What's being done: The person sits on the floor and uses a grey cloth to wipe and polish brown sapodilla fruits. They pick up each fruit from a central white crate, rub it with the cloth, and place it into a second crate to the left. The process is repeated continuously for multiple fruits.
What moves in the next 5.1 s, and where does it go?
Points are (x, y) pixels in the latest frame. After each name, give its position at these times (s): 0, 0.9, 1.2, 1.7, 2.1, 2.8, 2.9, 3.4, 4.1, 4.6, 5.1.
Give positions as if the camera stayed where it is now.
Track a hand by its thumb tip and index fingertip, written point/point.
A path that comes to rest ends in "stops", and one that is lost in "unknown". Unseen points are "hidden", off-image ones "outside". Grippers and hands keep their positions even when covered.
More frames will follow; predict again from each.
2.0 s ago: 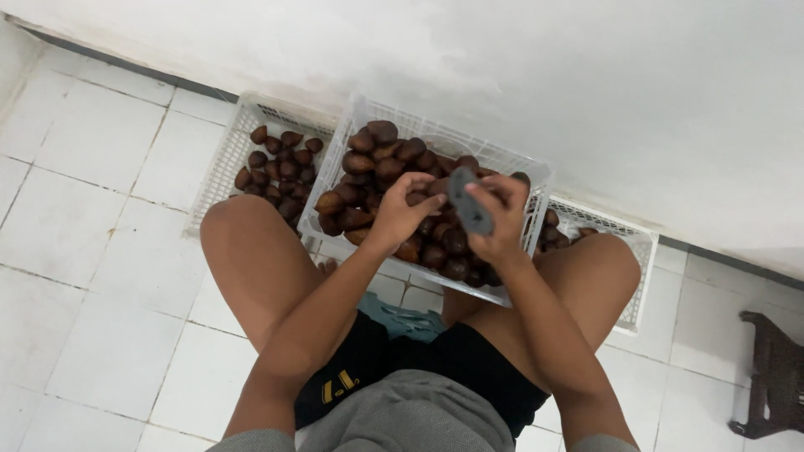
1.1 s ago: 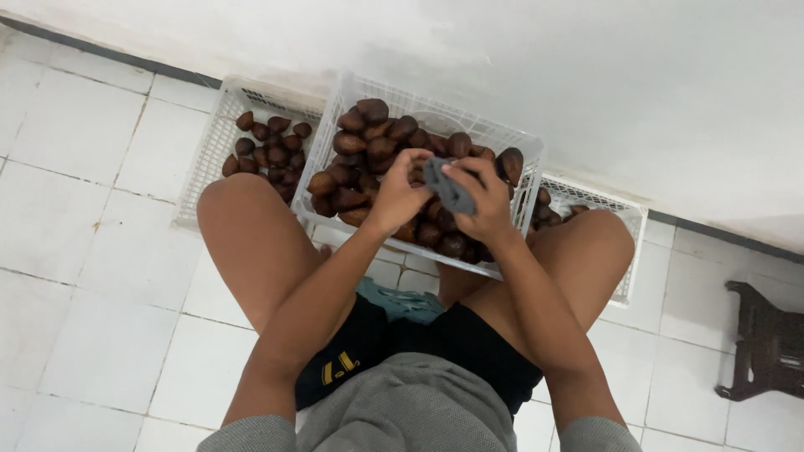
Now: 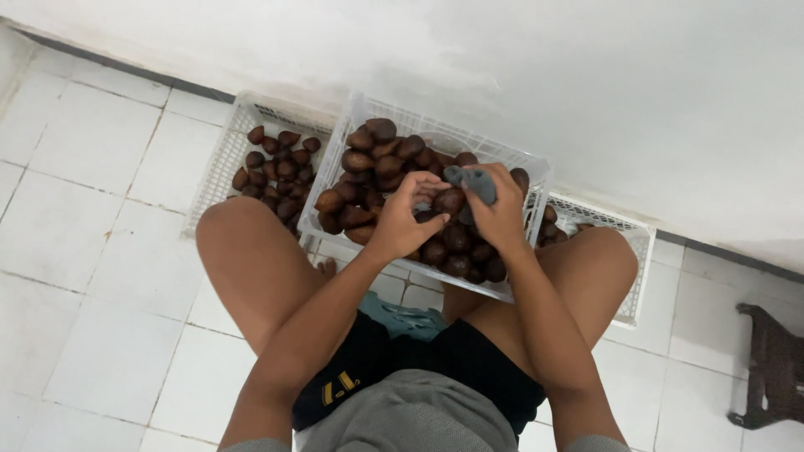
grey cloth: (475, 186) (478, 204) (480, 200) (474, 190) (481, 181) (477, 193) (465, 203) (477, 205) (435, 205) (299, 243) (293, 252)
brown teardrop-shaped fruit: (447, 201) (448, 195) (452, 184) (435, 185) (444, 186) (442, 189) (431, 193) (439, 188) (400, 209) (262, 243) hidden
left hand: (446, 213)/(438, 180) (443, 206)/(447, 177) (442, 192)/(440, 175) (433, 184)/(431, 170) (439, 189)/(440, 169) (446, 200)/(441, 166) (440, 202)/(440, 175) (441, 198)/(441, 174) (410, 215)/(409, 198) (238, 225)/(250, 227) (164, 161)/(161, 147)
right hand: (464, 177)/(466, 165) (464, 195)/(468, 182) (470, 187)/(472, 181) (466, 197)/(480, 162) (476, 172)/(477, 162) (472, 187)/(476, 170) (463, 205)/(466, 179) (475, 201)/(475, 184) (416, 211)/(431, 167) (263, 244)/(278, 223) (276, 227)/(291, 238)

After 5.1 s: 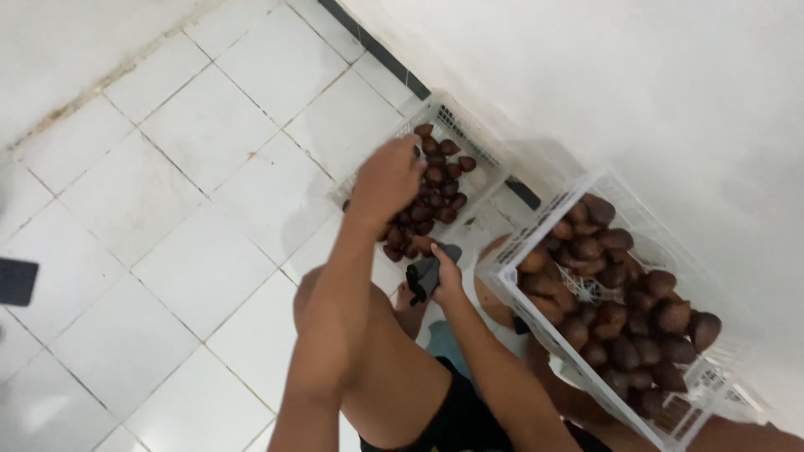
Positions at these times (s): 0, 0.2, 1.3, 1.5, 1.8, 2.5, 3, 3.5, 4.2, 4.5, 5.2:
grey cloth: (430, 271) (420, 252) (459, 204) (445, 184) (483, 161) (751, 298) (761, 350) (803, 357) outside outside (655, 321)
large brown teardrop-shaped fruit: (672, 316) (672, 316) (672, 316) (672, 316) (672, 316) (672, 316) (672, 316) (672, 316) (680, 322) (682, 333) (676, 357)
left hand: (424, 165)/(421, 147) (448, 161)/(441, 137) (458, 177)/(444, 140) (452, 169)/(434, 138) (502, 143)/(495, 148) (598, 226)/(619, 225) (582, 262)/(584, 249) (645, 313)/(637, 301) (683, 339)/(684, 307) (676, 346)/(692, 319) (658, 359)/(689, 363)
right hand: (431, 243)/(428, 255) (426, 226)/(420, 238) (436, 181)/(424, 179) (451, 171)/(438, 167) (491, 154)/(489, 152) (776, 300)/outside (792, 355)/(802, 354) outside outside outside (695, 318)/(651, 305)

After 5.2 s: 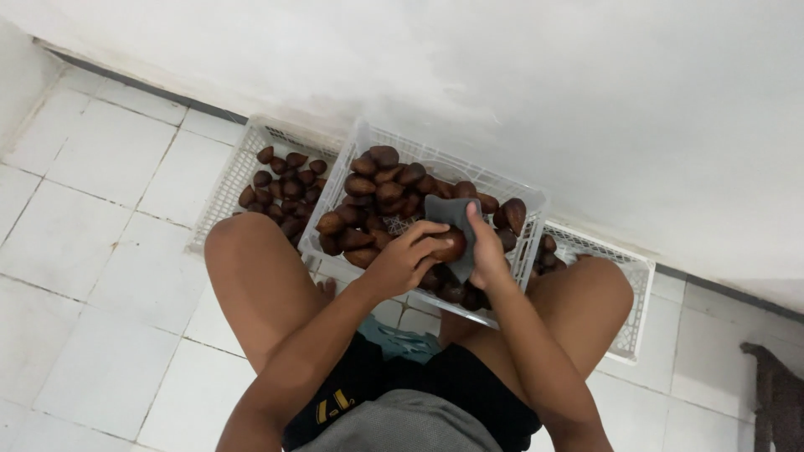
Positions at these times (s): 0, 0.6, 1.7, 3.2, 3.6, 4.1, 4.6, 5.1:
grey cloth: (454, 223) (491, 224) (479, 229) (462, 223) (482, 226) (475, 222) (452, 228) (476, 229)
large brown teardrop-shaped fruit: (446, 244) (452, 229) (449, 224) (442, 246) (441, 227) (451, 237) (432, 243) (441, 229)
left hand: (438, 253)/(452, 244) (456, 235)/(453, 218) (440, 235)/(438, 208) (439, 234)/(444, 222) (438, 231)/(447, 216) (441, 229)/(454, 217) (444, 240)/(447, 215) (442, 235)/(439, 216)
right hand: (472, 205)/(452, 212) (500, 229)/(493, 205) (510, 206)/(485, 210) (464, 238)/(462, 200) (495, 227)/(490, 203) (480, 220)/(477, 198) (445, 246)/(459, 200) (474, 249)/(487, 199)

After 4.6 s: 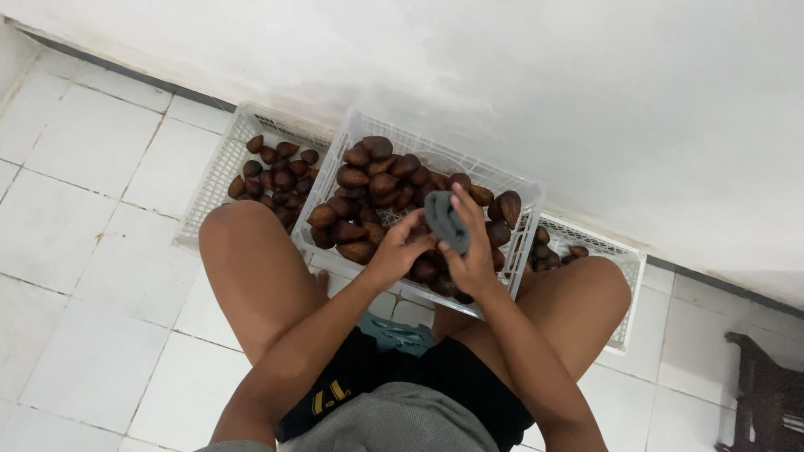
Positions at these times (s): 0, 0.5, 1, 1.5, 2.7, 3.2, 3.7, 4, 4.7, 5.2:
grey cloth: (446, 221) (470, 222) (479, 215) (477, 215) (487, 213) (478, 219) (471, 224) (464, 239) (486, 218) (451, 232)
large brown teardrop-shaped fruit: (426, 236) (434, 221) (442, 229) (436, 229) (431, 223) (433, 227) (432, 231) (429, 232) (430, 223) (432, 243)
right hand: (439, 239)/(453, 193) (469, 243)/(482, 192) (507, 199)/(484, 197) (509, 209)/(494, 202) (507, 207)/(521, 188) (481, 214)/(489, 193) (477, 224)/(466, 208) (470, 239)/(458, 223) (504, 212)/(503, 190) (460, 241)/(447, 216)

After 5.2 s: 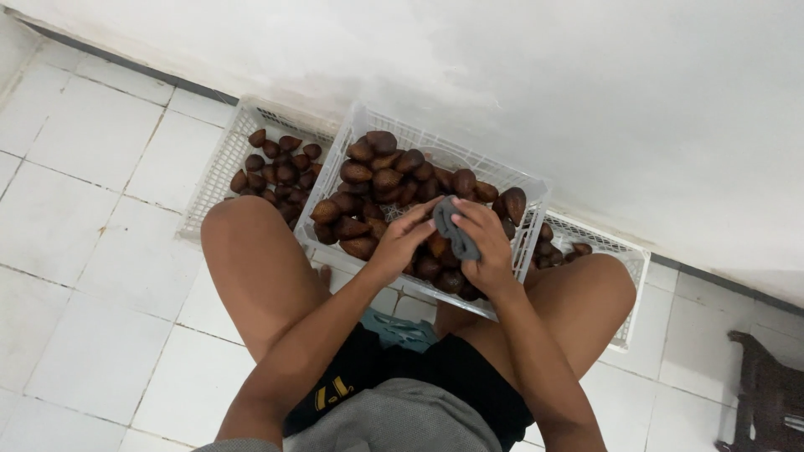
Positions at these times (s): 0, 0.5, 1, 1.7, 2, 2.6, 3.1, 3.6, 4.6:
grey cloth: (455, 229) (457, 228) (467, 230) (514, 207) (440, 218) (483, 209) (459, 228) (519, 202) (298, 175)
large brown teardrop-shaped fruit: (435, 239) (432, 232) (435, 214) (433, 206) (414, 223) (452, 227) (453, 235) (416, 219) (230, 192)
left hand: (438, 216)/(445, 198) (442, 222)/(446, 200) (428, 211)/(427, 183) (429, 215)/(410, 193) (437, 231)/(426, 212) (449, 243)/(450, 217) (447, 252)/(445, 227) (414, 231)/(394, 209) (230, 211)/(192, 172)
right hand: (463, 237)/(451, 212) (468, 232)/(450, 211) (475, 205)/(473, 196) (515, 220)/(536, 194) (433, 240)/(441, 195) (505, 180)/(488, 201) (484, 195)/(449, 204) (541, 233)/(546, 219) (286, 147)/(291, 148)

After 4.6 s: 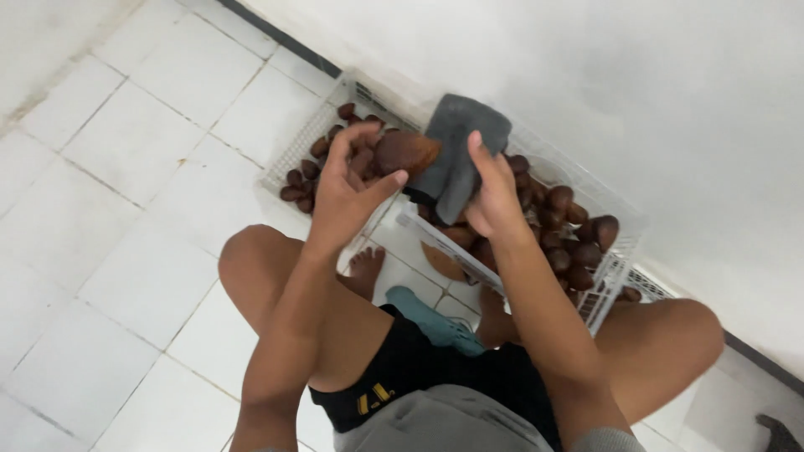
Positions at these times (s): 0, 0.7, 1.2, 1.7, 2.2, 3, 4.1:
grey cloth: (459, 153) (343, 209) (348, 210) (360, 196) (338, 108) (463, 148) (685, 212)
left hand: (403, 171)/(374, 126) (305, 152)/(287, 131) (311, 123)/(294, 98) (313, 121)/(295, 97) (311, 105)/(307, 93) (462, 156)/(468, 134) (508, 154)/(513, 150)
right hand: (468, 124)/(453, 126) (335, 180)/(328, 195) (354, 190)/(346, 201) (355, 184)/(352, 190) (329, 96)/(343, 101) (476, 142)/(496, 116) (674, 231)/(694, 225)

